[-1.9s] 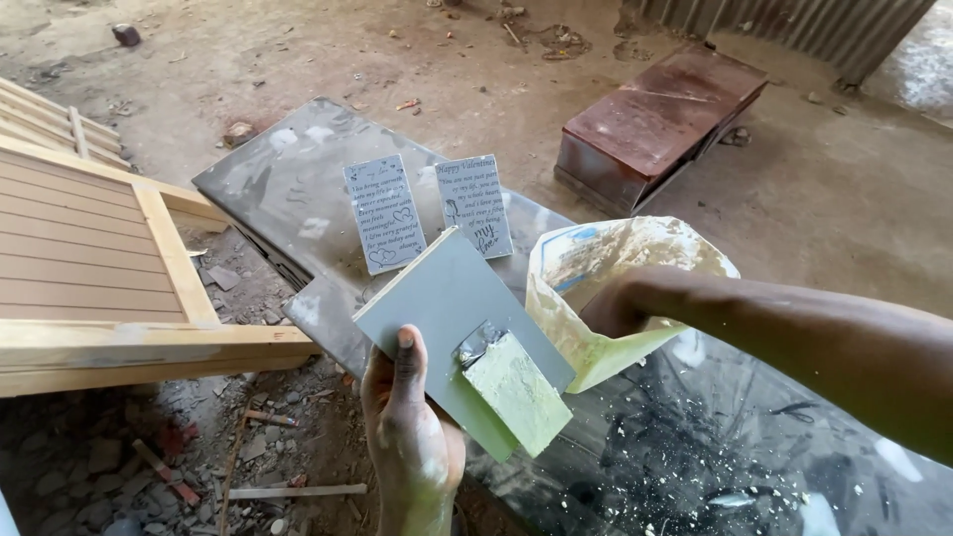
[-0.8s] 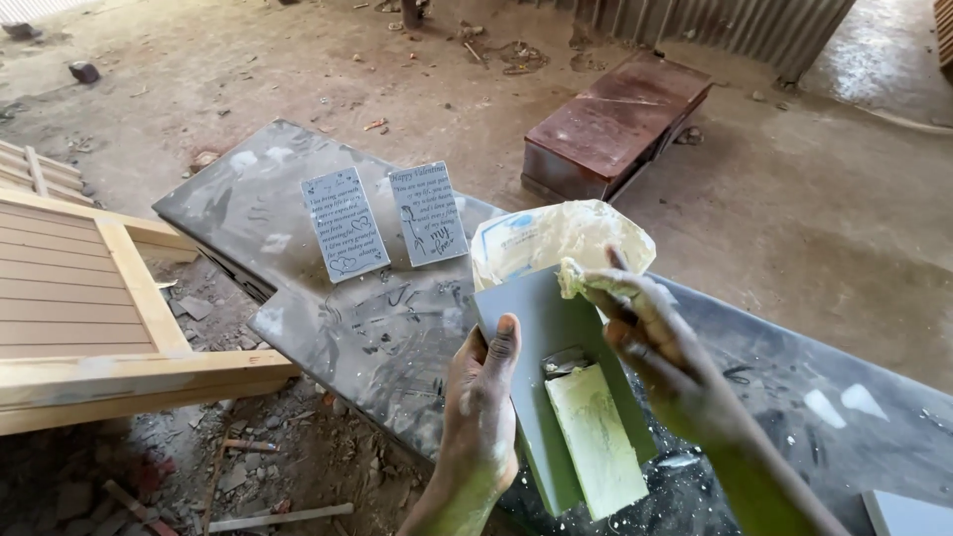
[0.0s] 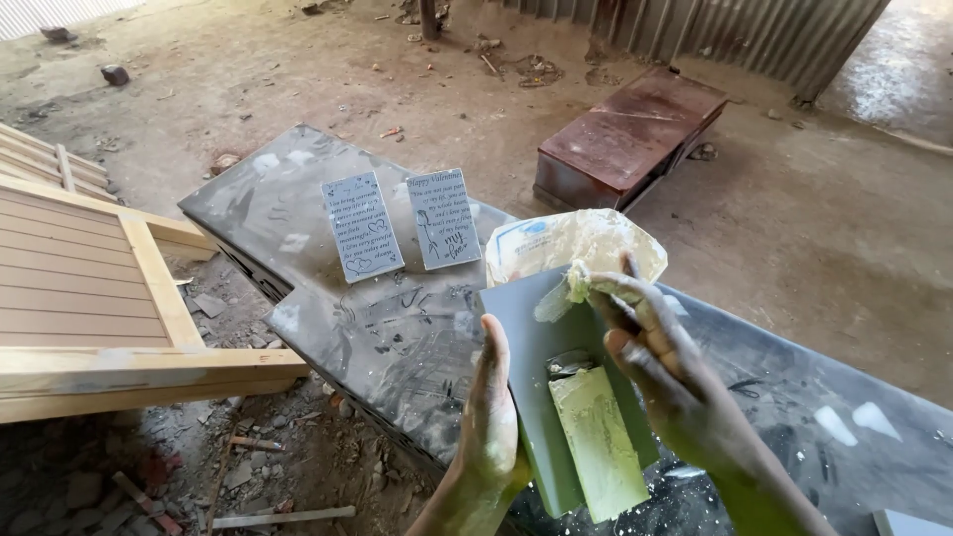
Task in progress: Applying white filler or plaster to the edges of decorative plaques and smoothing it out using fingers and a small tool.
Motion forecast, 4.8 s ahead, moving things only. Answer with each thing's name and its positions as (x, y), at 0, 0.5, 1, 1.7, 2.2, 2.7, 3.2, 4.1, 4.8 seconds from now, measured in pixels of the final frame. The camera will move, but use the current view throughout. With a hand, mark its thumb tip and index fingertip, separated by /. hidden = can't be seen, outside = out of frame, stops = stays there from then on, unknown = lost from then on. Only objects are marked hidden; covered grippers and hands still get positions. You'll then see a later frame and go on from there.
grey plaque with hinged stand: (567, 387) (570, 389) (569, 411) (529, 348) (548, 312) (577, 345) (567, 344) (563, 345) (611, 385)
left hand: (505, 371)/(485, 321) (502, 381)/(490, 328) (477, 334)/(525, 288) (452, 310)/(442, 267) (455, 241)/(530, 217) (499, 264)/(570, 234) (479, 276)/(538, 237) (481, 284)/(555, 256) (577, 394)/(527, 304)
right hand: (617, 342)/(625, 260) (621, 344)/(614, 275) (678, 319)/(645, 285) (680, 454)/(628, 425) (694, 519)/(634, 495) (776, 422)/(710, 354) (699, 399)/(653, 343) (601, 376)/(614, 323) (707, 373)/(670, 308)

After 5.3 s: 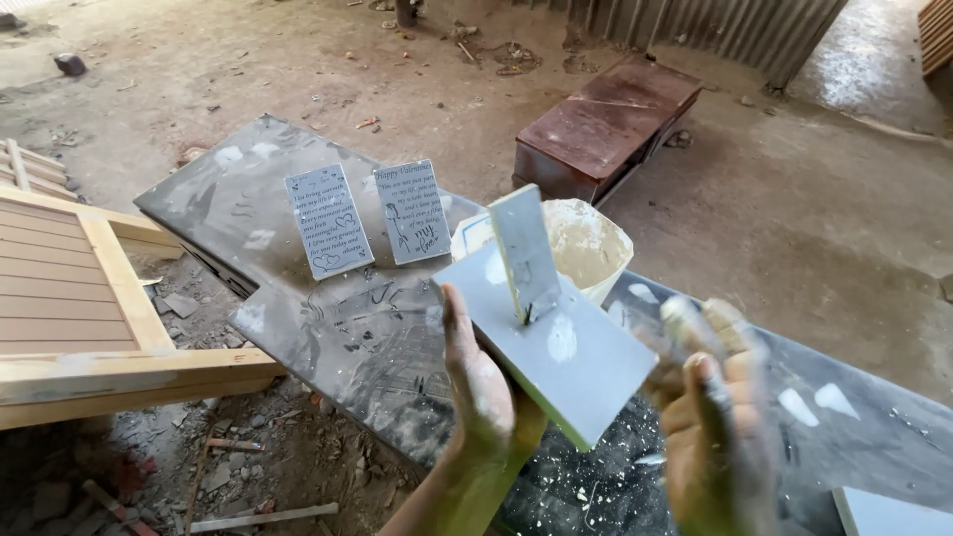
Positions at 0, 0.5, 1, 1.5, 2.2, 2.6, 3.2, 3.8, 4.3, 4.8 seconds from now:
grey plaque with hinged stand: (542, 337) (691, 344) (676, 409) (608, 335) (579, 314) (583, 309) (587, 312) (589, 320) stops
left hand: (442, 311)/(483, 262) (469, 320)/(596, 326) (620, 451)/(680, 383) (573, 338)/(595, 333) (549, 323)/(554, 324) (556, 317)/(571, 304) (556, 323)/(567, 321) (554, 332)/(559, 338) (555, 334)/(573, 321) (543, 323)/(539, 351)
right hand: (700, 367)/(709, 303) (793, 317)/(826, 215) (720, 335)/(672, 217) (706, 392)/(661, 383) (673, 488)/(634, 461) (664, 422)/(651, 383) (696, 428)/(679, 426) (683, 441)/(656, 410) (629, 437)/(583, 390) (630, 429)/(604, 416)

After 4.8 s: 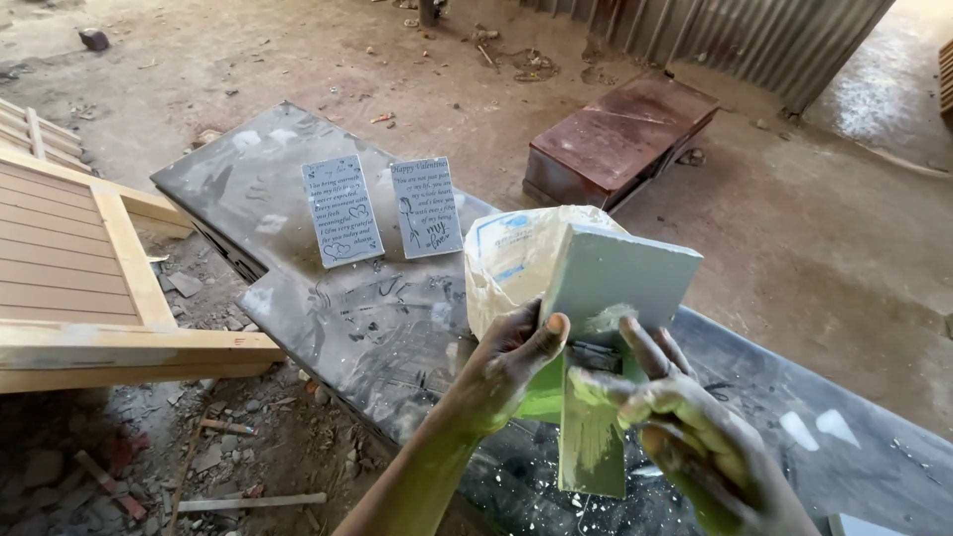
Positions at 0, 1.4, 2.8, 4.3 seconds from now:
grey plaque with hinged stand: (610, 331) (581, 300) (565, 292) (533, 268)
left hand: (559, 326)/(551, 354) (540, 307)/(563, 286) (521, 296)/(542, 286) (486, 287)/(495, 272)
right hand: (643, 438)/(616, 423) (693, 485)/(663, 495) (668, 479)/(623, 501) (653, 486)/(619, 470)

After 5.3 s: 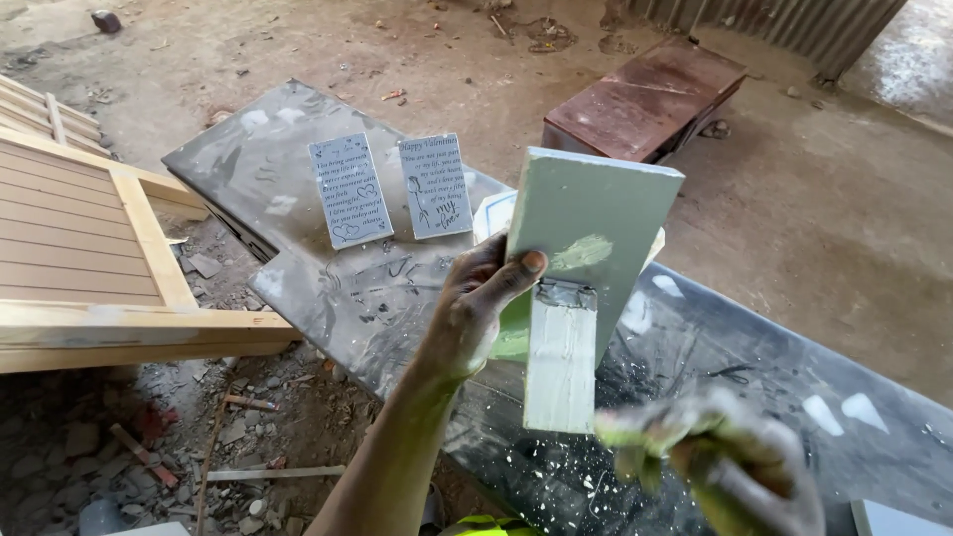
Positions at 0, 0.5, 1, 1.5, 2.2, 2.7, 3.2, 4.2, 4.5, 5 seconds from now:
grey plaque with hinged stand: (584, 265) (576, 257) (600, 266) (573, 252) (564, 244) (551, 241) (537, 237) (498, 224) (510, 223) (499, 220)
left hand: (534, 267)/(555, 260) (524, 266)/(543, 256) (547, 280)/(570, 280) (523, 257)/(543, 242) (515, 256)/(524, 277) (509, 254)/(518, 269) (497, 254)/(506, 268) (463, 249)/(461, 277) (475, 250)/(479, 269) (465, 267)/(477, 279)
right hand: (685, 454)/(648, 442) (616, 437)/(585, 429) (622, 380)/(589, 352) (670, 417)/(618, 397) (637, 374)/(606, 350) (592, 385)/(563, 355) (600, 368)/(573, 332) (584, 394)/(553, 388) (570, 365)/(550, 342) (595, 367)/(583, 313)

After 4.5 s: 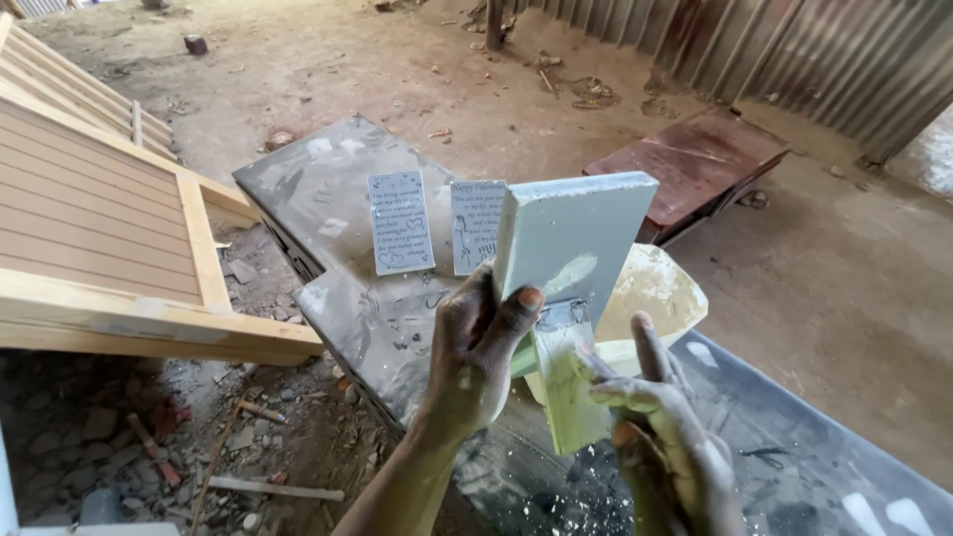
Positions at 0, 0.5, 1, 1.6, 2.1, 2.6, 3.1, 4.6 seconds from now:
grey plaque with hinged stand: (566, 280) (557, 276) (538, 276) (553, 285) (554, 285) (559, 289) (530, 274) (509, 270)
left hand: (532, 301)/(530, 318) (523, 316)/(526, 327) (512, 317)/(517, 329) (528, 332)/(526, 343) (527, 336)/(525, 344) (526, 342)/(526, 356) (508, 316)/(509, 308) (500, 288)/(509, 305)
right hand: (611, 423)/(594, 397) (639, 429)/(628, 374) (599, 372)/(639, 311) (558, 363)/(633, 282) (600, 343)/(659, 285) (597, 334)/(663, 284) (558, 394)/(636, 305) (601, 410)/(635, 350)

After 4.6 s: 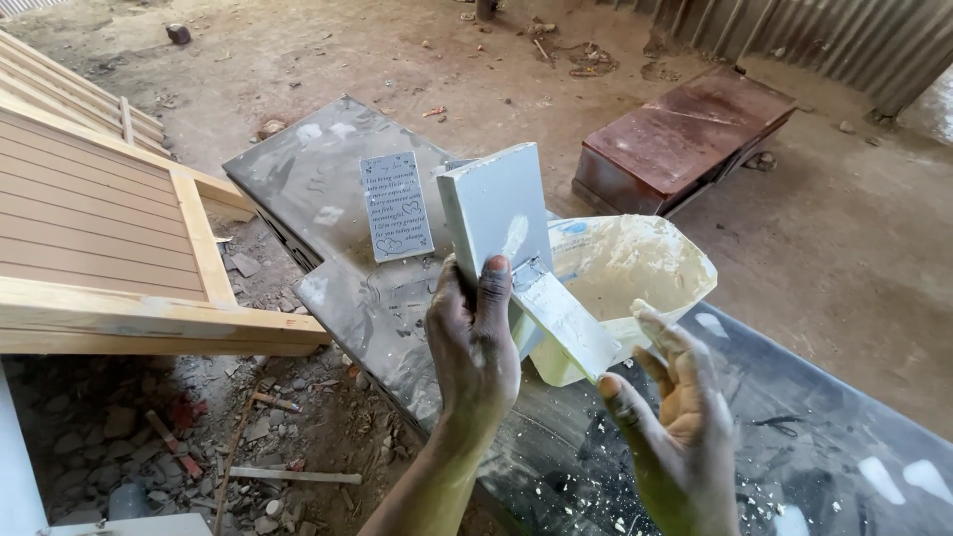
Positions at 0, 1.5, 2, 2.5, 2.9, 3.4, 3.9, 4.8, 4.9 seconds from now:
grey plaque with hinged stand: (506, 250) (450, 369) (450, 380) (450, 390) (493, 404) (528, 403) (519, 402) (523, 407) (519, 399)
left hand: (497, 270)/(509, 287) (380, 364)/(453, 303) unknown
right hand: (608, 390)/(642, 326) (681, 331)/(650, 280) (572, 338)/(573, 337) (576, 318)/(590, 330) (621, 200)/(588, 207) (563, 354)/(541, 303) (573, 369)/(545, 334) (579, 360)/(543, 336) (579, 374)/(541, 353)

